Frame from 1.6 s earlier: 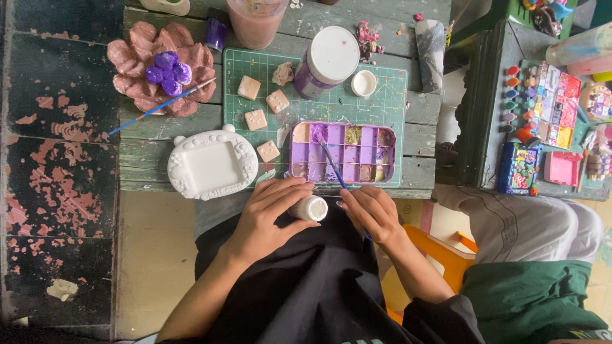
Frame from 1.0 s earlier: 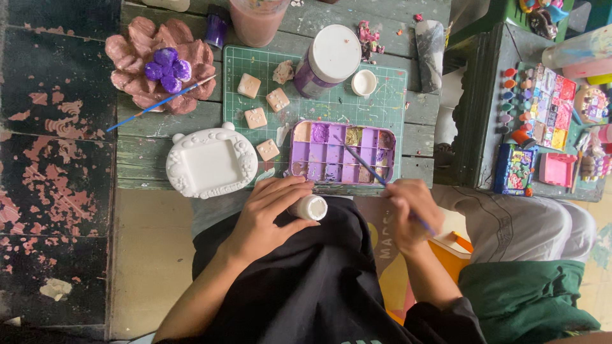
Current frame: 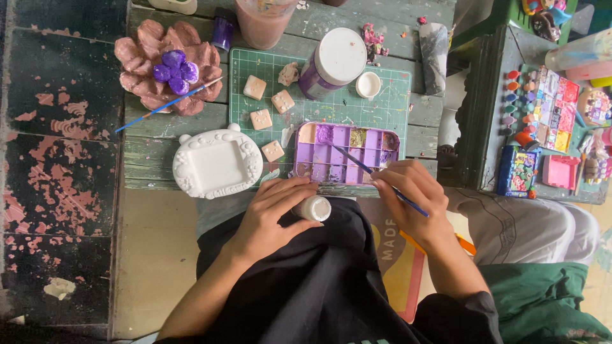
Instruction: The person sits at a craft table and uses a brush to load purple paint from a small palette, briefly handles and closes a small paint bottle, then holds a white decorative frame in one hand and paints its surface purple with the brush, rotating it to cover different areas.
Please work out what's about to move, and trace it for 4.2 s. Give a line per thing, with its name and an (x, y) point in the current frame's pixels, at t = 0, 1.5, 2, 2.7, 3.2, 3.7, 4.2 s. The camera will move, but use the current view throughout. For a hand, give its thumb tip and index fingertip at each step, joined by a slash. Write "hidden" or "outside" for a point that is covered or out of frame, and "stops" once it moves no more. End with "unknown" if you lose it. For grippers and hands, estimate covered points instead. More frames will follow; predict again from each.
thick dark blue paintbrush: (375, 176) (379, 160) (382, 162) (347, 187) (378, 173) (373, 176) (389, 175)
right hand: (376, 178)/(379, 174) (380, 154)/(383, 155) (385, 161)/(384, 161) (351, 201)/(352, 194) (402, 179)/(388, 178) (389, 177)/(380, 178) (410, 174)/(396, 174)

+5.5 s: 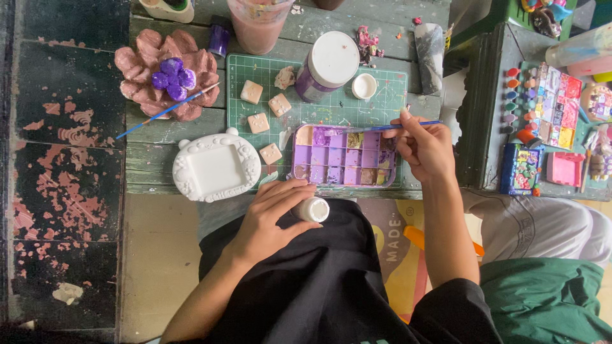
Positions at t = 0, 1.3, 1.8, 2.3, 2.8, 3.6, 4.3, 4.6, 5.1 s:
thick dark blue paintbrush: (382, 128) (385, 97) (405, 95) (491, 24) hidden hidden hidden hidden hidden
small white paint bottle: hidden (309, 209) (309, 209) (309, 209) (306, 207) (301, 204) (308, 218) (311, 222) (314, 222)
small white bottle cap: (363, 86) (363, 86) (363, 86) (363, 86) (363, 86) (353, 159) (329, 217) (331, 222) (333, 222)
right hand: (408, 112)/(397, 125) (395, 76)/(390, 93) (415, 74)/(408, 90) outside/(483, 29) outside (352, 177)/(355, 137) (334, 235)/(323, 209) (336, 236)/(326, 215) (334, 240)/(337, 208)

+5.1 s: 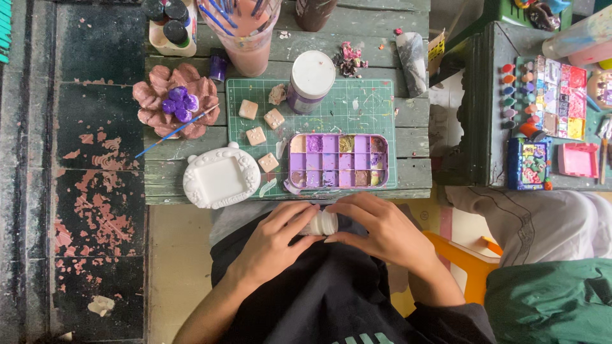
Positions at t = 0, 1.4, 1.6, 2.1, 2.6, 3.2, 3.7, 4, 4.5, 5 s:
small white paint bottle: (314, 224) (313, 225) (319, 231) (316, 217) (321, 222) (387, 100) (375, 99) stops
small white bottle cap: (329, 223) (328, 224) (335, 233) (331, 217) (335, 219) (404, 97) (388, 92) stops
thin blue paintbrush: (178, 130) (178, 130) (178, 130) (178, 130) (178, 130) (178, 130) (182, 136) (294, 195) (392, 163) (377, 148)
left hand: (315, 240)/(315, 207) (317, 244)/(318, 210) (319, 250)/(326, 216) (317, 236)/(320, 203) (322, 240)/(326, 208) (173, 156)/(156, 133) (167, 152)/(162, 148) (271, 215)/(263, 215) (319, 214)/(308, 193) (310, 199)/(309, 187)
right hand: (333, 240)/(334, 209) (329, 243)/(344, 211) (335, 246)/(352, 218) (333, 234)/(347, 209) (334, 225)/(346, 221) (382, 103)/(418, 109) (388, 116)/(412, 121) (308, 219)/(292, 205) (382, 161)/(377, 154) (379, 147)/(374, 146)

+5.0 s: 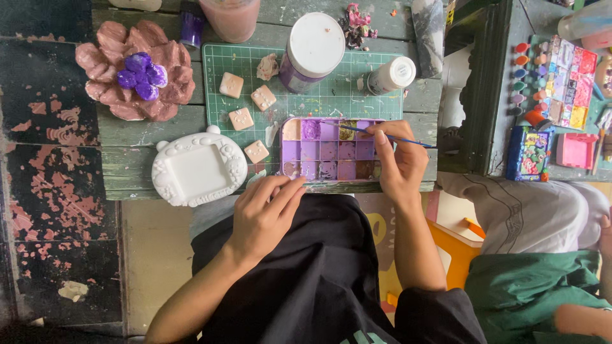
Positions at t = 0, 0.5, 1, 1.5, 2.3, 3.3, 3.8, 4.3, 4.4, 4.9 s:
thin blue paintbrush: (379, 135) (376, 136) (380, 141) (368, 144) (345, 138) (342, 124) (342, 124) (343, 123) (339, 124) (345, 129)
right hand: (380, 134)/(375, 132) (378, 136)/(373, 134) (377, 141)/(373, 138) (365, 144)/(360, 140) (341, 141)/(338, 132) (337, 129)/(333, 122) (336, 129)/(333, 122) (334, 129)/(332, 122) (334, 129)/(331, 122) (335, 132)/(332, 127)

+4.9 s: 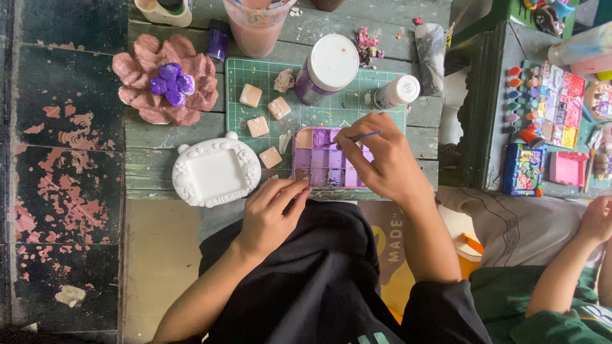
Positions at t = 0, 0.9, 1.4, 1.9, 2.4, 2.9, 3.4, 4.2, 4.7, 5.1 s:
thin blue paintbrush: (354, 139) (352, 140) (353, 133) (348, 139) (346, 143) (346, 143) (353, 139) (340, 135) (343, 133) (346, 136)

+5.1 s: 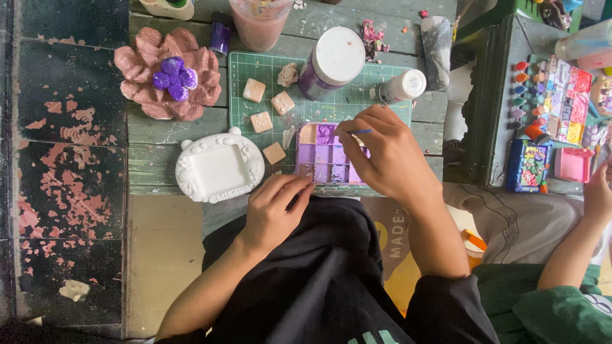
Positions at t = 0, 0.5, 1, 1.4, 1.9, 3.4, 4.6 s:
thin blue paintbrush: (350, 132) (389, 127) (389, 126) (390, 128) (381, 139) (358, 137) (351, 131)
right hand: (347, 136)/(346, 129) (387, 128)/(380, 123) (382, 124)/(380, 120) (384, 130)/(384, 124) (378, 142)/(377, 134) (357, 143)/(354, 137) (352, 137)/(348, 129)

